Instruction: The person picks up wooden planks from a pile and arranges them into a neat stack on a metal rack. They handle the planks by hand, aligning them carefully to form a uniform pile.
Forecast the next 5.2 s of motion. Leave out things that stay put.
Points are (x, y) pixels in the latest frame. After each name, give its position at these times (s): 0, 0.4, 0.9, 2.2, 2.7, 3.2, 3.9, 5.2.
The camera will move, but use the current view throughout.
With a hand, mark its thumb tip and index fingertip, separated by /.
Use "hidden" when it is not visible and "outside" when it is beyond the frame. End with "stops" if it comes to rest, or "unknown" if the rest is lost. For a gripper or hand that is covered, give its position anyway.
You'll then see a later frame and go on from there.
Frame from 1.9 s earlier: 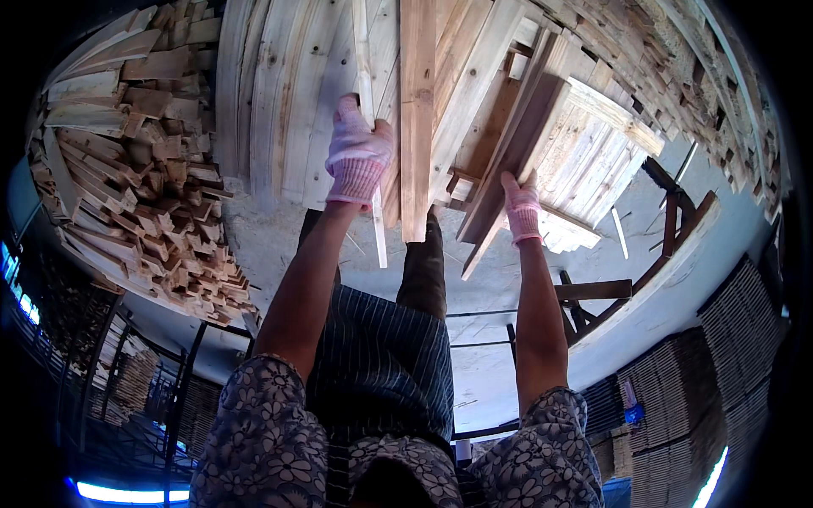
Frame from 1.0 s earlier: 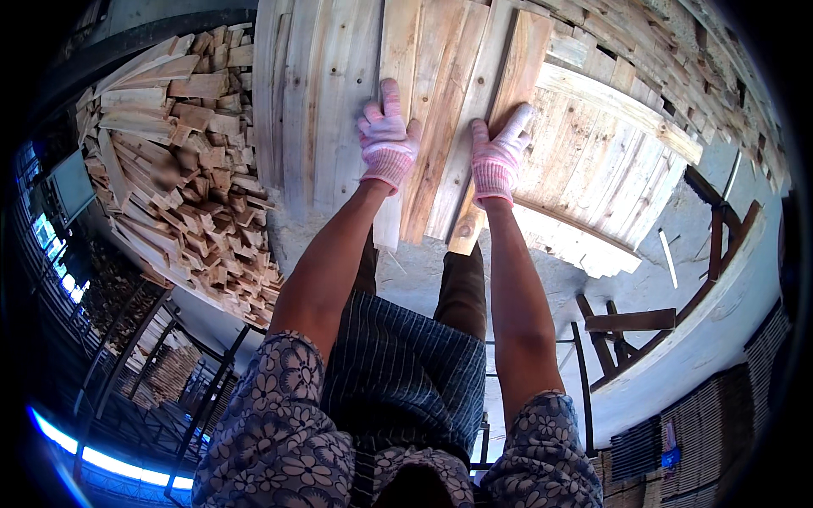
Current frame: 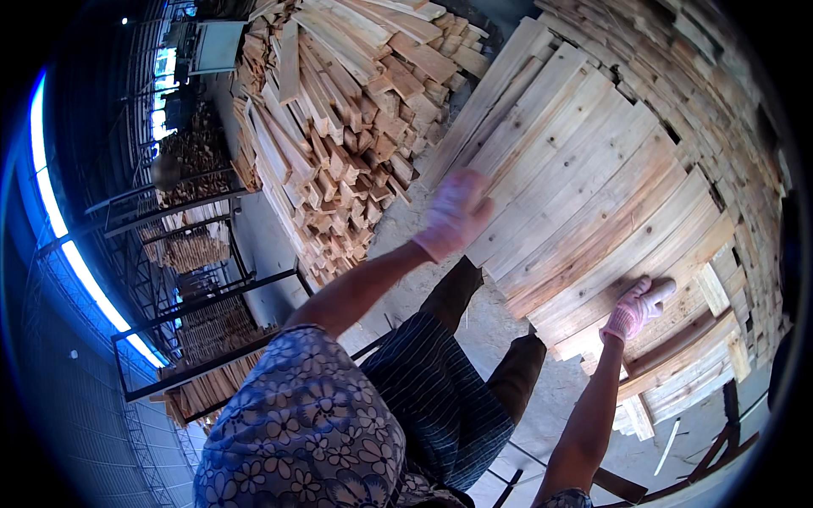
small bundle of wooden planks: (362, 95) (321, 78) (308, 148) (480, 178) (494, 140) (569, 202) (521, 158) (536, 142)
orange-tan wooden plank: hidden hidden hidden hidden hidden hidden (662, 359) (656, 201)
left hand: (489, 204)/(485, 180) (380, 114)/(356, 92) (351, 269)/(326, 223) (501, 176)/(488, 153) (516, 144)/(483, 117) (582, 213)/(553, 176) (533, 170)/(501, 144) (546, 176)/(524, 130)
right hand: (646, 275)/(670, 279) (506, 193)/(519, 175) (359, 154)/(371, 163) (641, 325)/(668, 331) (571, 241)/(608, 231) (639, 345)/(667, 342) (650, 353)/(682, 363) (643, 254)/(665, 219)

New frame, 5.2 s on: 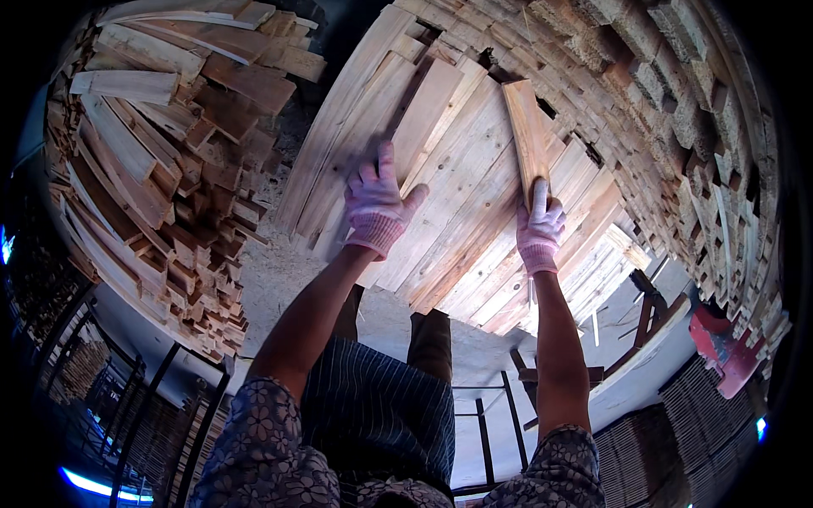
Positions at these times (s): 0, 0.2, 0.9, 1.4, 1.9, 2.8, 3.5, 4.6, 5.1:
small bundle of wooden planks: (400, 150) (393, 152) (356, 295) (365, 297) (370, 277) (403, 241) (376, 234) (364, 232) (380, 235)
orange-tan wooden plank: (530, 165) (535, 167) (462, 68) (481, 86) stops
reddish-brown wooden plank: hidden hidden hidden (305, 204) (305, 204) (305, 204) (305, 204) hidden (319, 217)
left hand: (413, 177)/(378, 134) (403, 185)/(361, 154) (357, 295)/(362, 292) (379, 301)/(381, 296) (388, 287)/(379, 273) (295, 218)/(284, 204) (305, 228)/(300, 219) (317, 228)/(313, 226) (313, 244)/(308, 242)
right hand: (523, 212)/(541, 179) (526, 208)/(545, 170) (497, 108)/(479, 70) (312, 168)/(307, 154) (312, 168)/(309, 151) (418, 258)/(397, 240) (401, 250)/(377, 235) (384, 254)/(375, 237) (394, 251)/(380, 234)

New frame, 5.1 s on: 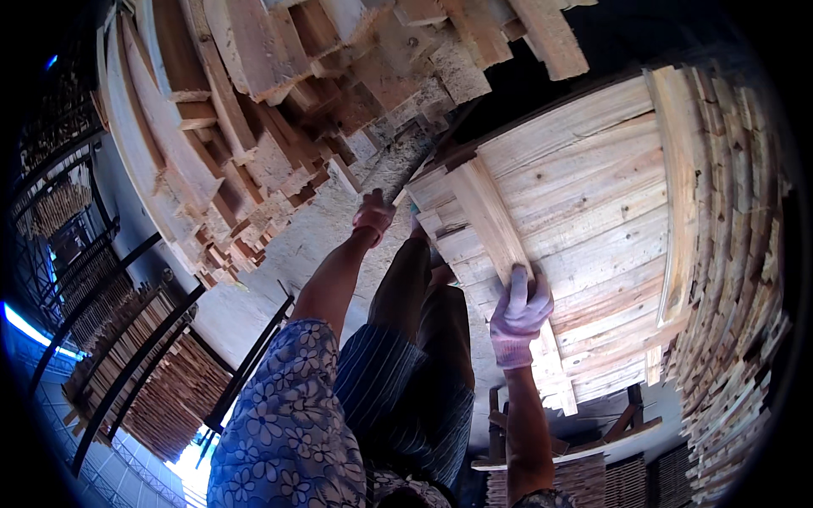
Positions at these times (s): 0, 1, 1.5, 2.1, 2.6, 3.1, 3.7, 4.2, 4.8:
reddish-brown wooden plank: (406, 180) (418, 298) (588, 256) (599, 249) stops
large bundle of wooden planks: hidden (266, 10) (266, 10) (266, 10) (244, 33) (300, 137) (431, 237) (593, 280) (559, 243)
left hand: (388, 207)/(382, 201) (340, 351)/(337, 329) (448, 320)/(459, 271) (187, 104)/(180, 133) (197, 94)/(174, 129) (235, 263)/(255, 249) (407, 386)/(382, 320) (565, 344)/(568, 284) (535, 331)/(544, 283)
right hand: (514, 285)/(522, 266) (507, 285)/(521, 257) (502, 318)/(515, 293) (216, 67)/(257, 17) (228, 103)/(272, 56) (279, 268)/(334, 218) (429, 360)/(457, 311) (582, 334)/(575, 329) (585, 356)/(599, 360)

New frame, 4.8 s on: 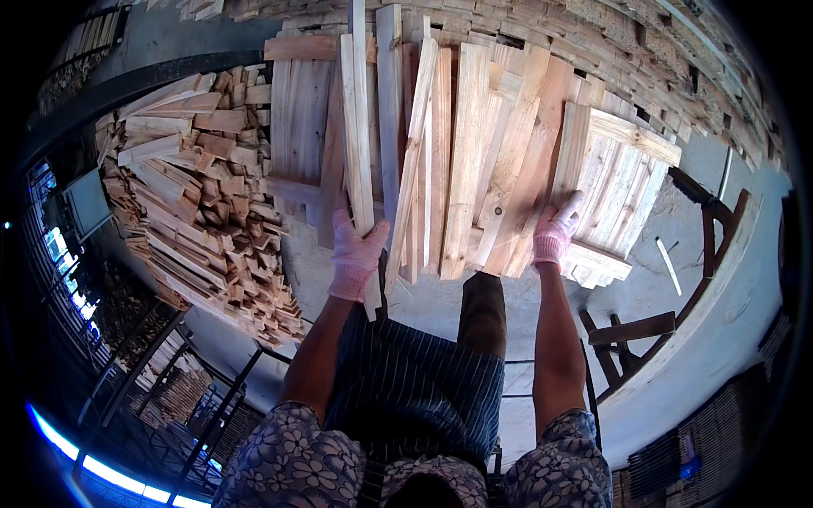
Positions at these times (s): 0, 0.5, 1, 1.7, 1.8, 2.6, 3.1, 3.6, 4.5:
reddish-brown wooden plank: (333, 146) (333, 146) (333, 146) (333, 146) (333, 146) (333, 146) (333, 146) (352, 104) (370, 111)
large bundle of wooden planks: (366, 159) (395, 155) (412, 154) (403, 149) (403, 149) (407, 141) (371, 128) (336, 130) (350, 154)
light wooden plank: (465, 159) (465, 159) (524, 191) (598, 213) (604, 206) (573, 194) stops
left hand: (389, 220)/(351, 190) (406, 217)/(363, 180) (422, 219)/(386, 184) (478, 224)/(453, 188) (480, 220)/(460, 184) (423, 183)/(384, 140) (397, 170)/(359, 131) (353, 182)/(326, 149) (352, 151)/(329, 132)
right hand: (549, 204)/(578, 194) (508, 179)/(546, 157) (489, 197)/(524, 191) (573, 214)/(614, 200) (585, 203)/(618, 191) (460, 167)/(501, 144) (417, 180)/(438, 141) (421, 192)/(451, 155) (420, 158)/(457, 149)

